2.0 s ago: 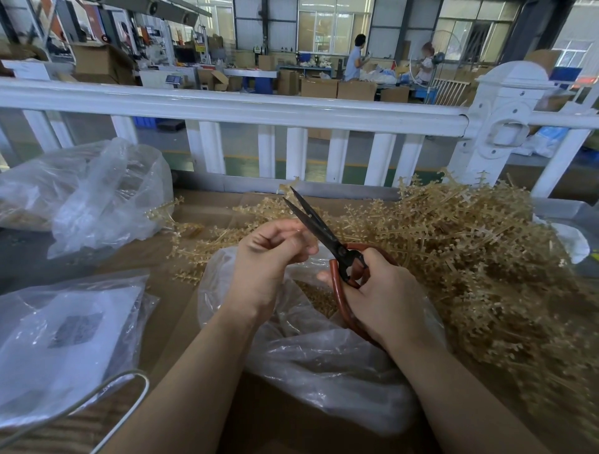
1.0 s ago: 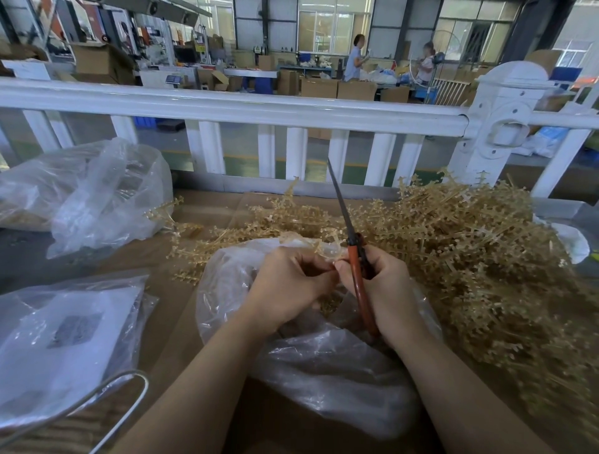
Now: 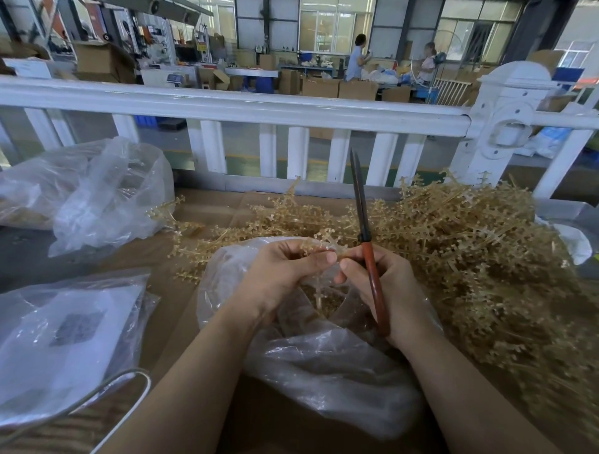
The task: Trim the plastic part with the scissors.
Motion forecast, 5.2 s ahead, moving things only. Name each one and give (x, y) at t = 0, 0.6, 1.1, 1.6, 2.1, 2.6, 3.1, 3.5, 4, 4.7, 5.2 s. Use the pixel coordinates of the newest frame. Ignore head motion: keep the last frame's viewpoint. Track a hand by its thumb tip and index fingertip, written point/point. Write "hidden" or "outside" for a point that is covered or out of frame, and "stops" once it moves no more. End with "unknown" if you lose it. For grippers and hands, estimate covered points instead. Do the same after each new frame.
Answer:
red-handled scissors: (367, 243) (356, 246) (339, 257) (337, 259) (338, 260) (338, 261) (337, 262) (337, 262) (338, 260) stops
small golden plastic sprig: (320, 251) (295, 244) (289, 253) (285, 261) (284, 261) (283, 261) (282, 262) (282, 262) (284, 259) stops
left hand: (336, 261)/(337, 257) (306, 235)/(310, 239) (300, 241)/(304, 231) (299, 242)/(309, 241) (297, 243)/(308, 237) (298, 243)/(304, 244) (297, 248)/(303, 242) (296, 250)/(302, 244) (296, 238)/(302, 233) (295, 233)/(305, 229) (294, 232)/(302, 232)
right hand: (342, 262)/(341, 259) (327, 260)/(348, 260) (314, 279)/(339, 268) (312, 279)/(343, 267) (317, 279)/(348, 271) (318, 277)/(349, 277) (317, 281)/(347, 272) (317, 280)/(343, 267) (319, 280)/(341, 263) (318, 279)/(351, 278) (320, 278)/(352, 276)

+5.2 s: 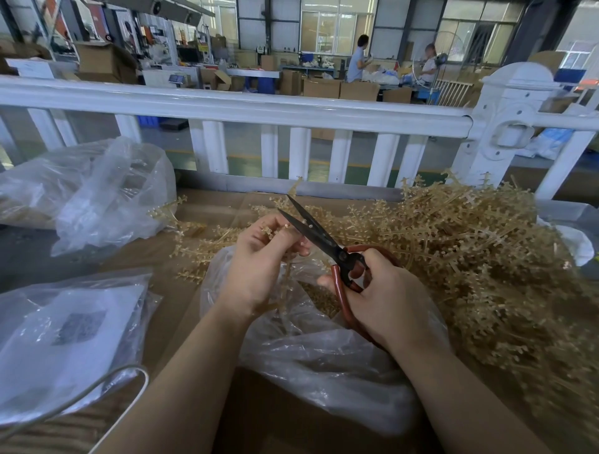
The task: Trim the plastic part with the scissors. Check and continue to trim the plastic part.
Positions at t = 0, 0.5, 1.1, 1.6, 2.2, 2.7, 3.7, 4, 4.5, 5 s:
red-handled scissors: (343, 257) (343, 257) (344, 258) (344, 259) (342, 258) (342, 258) (364, 244) (377, 240) (392, 235) (388, 236)
small golden plastic sprig: (287, 255) (288, 253) (291, 253) (294, 254) (293, 254) (293, 254) (310, 255) (317, 258) (324, 252) (325, 248)
left hand: (297, 232)/(304, 231) (294, 229)/(302, 229) (304, 237)/(311, 234) (309, 231)/(318, 231) (306, 236)/(317, 231) (302, 232)/(312, 233) (304, 221)/(314, 247) (306, 228)/(320, 238) (303, 247)/(316, 250) (321, 239)/(303, 222)
right hand: (323, 278)/(354, 276) (320, 278)/(352, 279) (323, 280)/(352, 276) (320, 278)/(348, 271) (320, 279)/(351, 280) (321, 279)/(350, 278) (340, 265)/(340, 265) (344, 261)/(348, 262) (355, 256)/(359, 254) (352, 255)/(357, 258)

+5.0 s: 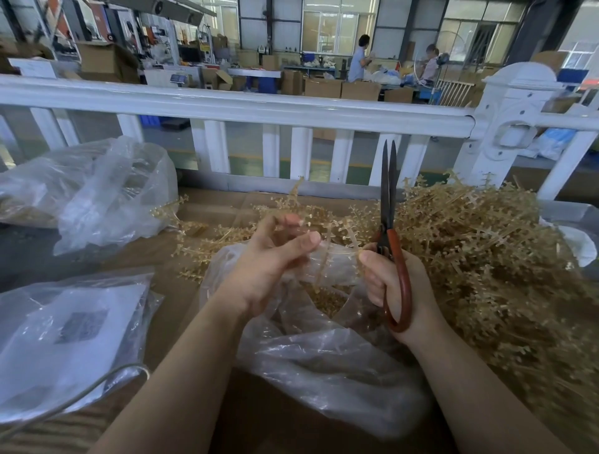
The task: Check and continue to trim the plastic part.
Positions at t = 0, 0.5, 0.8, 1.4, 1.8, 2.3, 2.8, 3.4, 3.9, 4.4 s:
red-handled scissors: (389, 236) (372, 242) (384, 235) (373, 241) (370, 242) (374, 239) (352, 251) (343, 256) stops
small golden plastic sprig: (327, 248) (329, 253) (311, 238) (311, 237) (330, 246) (341, 247) (306, 223) stops
left hand: (323, 239)/(304, 222) (331, 262)/(340, 229) (316, 239)/(316, 241) (312, 227)/(302, 238) (330, 239)/(313, 241) (346, 251)/(337, 240) (307, 229)/(301, 216) (306, 231)/(301, 217) (306, 232)/(302, 218) (302, 225)/(301, 231)
right hand: (354, 255)/(358, 258) (342, 260)/(344, 263) (349, 248)/(350, 248) (341, 255)/(348, 262) (342, 251)/(342, 263) (339, 252)/(343, 253) (324, 268)/(344, 269) (319, 277)/(346, 268) stops

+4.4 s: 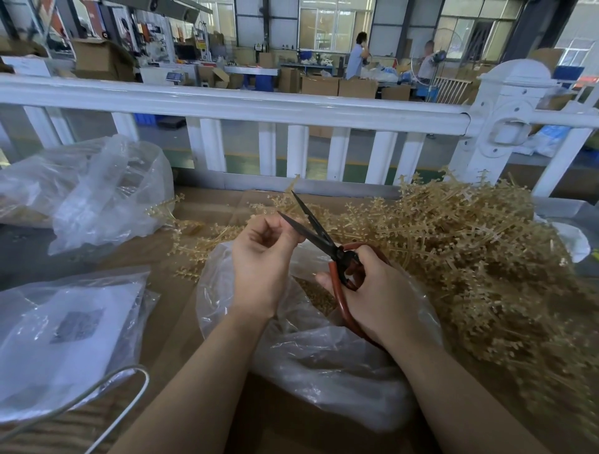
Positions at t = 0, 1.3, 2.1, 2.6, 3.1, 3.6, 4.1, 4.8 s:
red-handled scissors: (340, 255) (336, 257) (338, 257) (339, 256) (338, 257) (341, 255) (342, 254) (357, 245)
small golden plastic sprig: (297, 223) (296, 225) (298, 227) (299, 226) (300, 225) (301, 226) (305, 227) (335, 249)
left hand: (297, 223)/(297, 229) (297, 234)/(284, 223) (299, 235)/(287, 225) (297, 236)/(282, 228) (298, 235)/(281, 226) (300, 234)/(280, 221) (306, 235)/(278, 217) (339, 266)/(329, 251)
right hand: (317, 275)/(341, 266) (317, 271)/(334, 261) (317, 272)/(338, 262) (320, 270)/(347, 271) (324, 268)/(346, 274) (323, 273)/(347, 268) (326, 276)/(348, 272) (333, 262)/(340, 267)

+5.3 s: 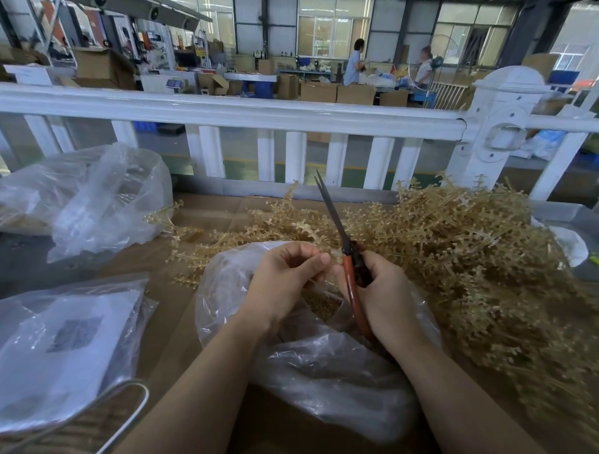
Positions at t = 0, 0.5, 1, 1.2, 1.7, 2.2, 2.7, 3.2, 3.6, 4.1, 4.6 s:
red-handled scissors: (350, 252) (339, 258) (340, 258) (339, 259) (338, 260) (336, 264) (337, 262) stops
small golden plastic sprig: (328, 251) (300, 229) (300, 226) (299, 225) (296, 223) (290, 222) (290, 219) stops
left hand: (332, 255)/(332, 264) (302, 242)/(307, 245) (300, 242)/(303, 252) (300, 241)/(306, 245) (294, 234)/(297, 235) (281, 227)/(289, 231) (280, 229)/(290, 229) (286, 232)/(296, 236) (294, 234)/(299, 235) (290, 232)/(299, 231) (289, 231)/(296, 228)
right hand: (330, 267)/(338, 273) (320, 277)/(347, 271) (321, 277)/(354, 277) (320, 275)/(360, 283) (321, 275)/(357, 282) (319, 278)/(342, 272) (319, 277)/(349, 276) (321, 276)/(356, 276) (321, 276)/(354, 273) (322, 274)/(360, 278) (320, 275)/(360, 282)

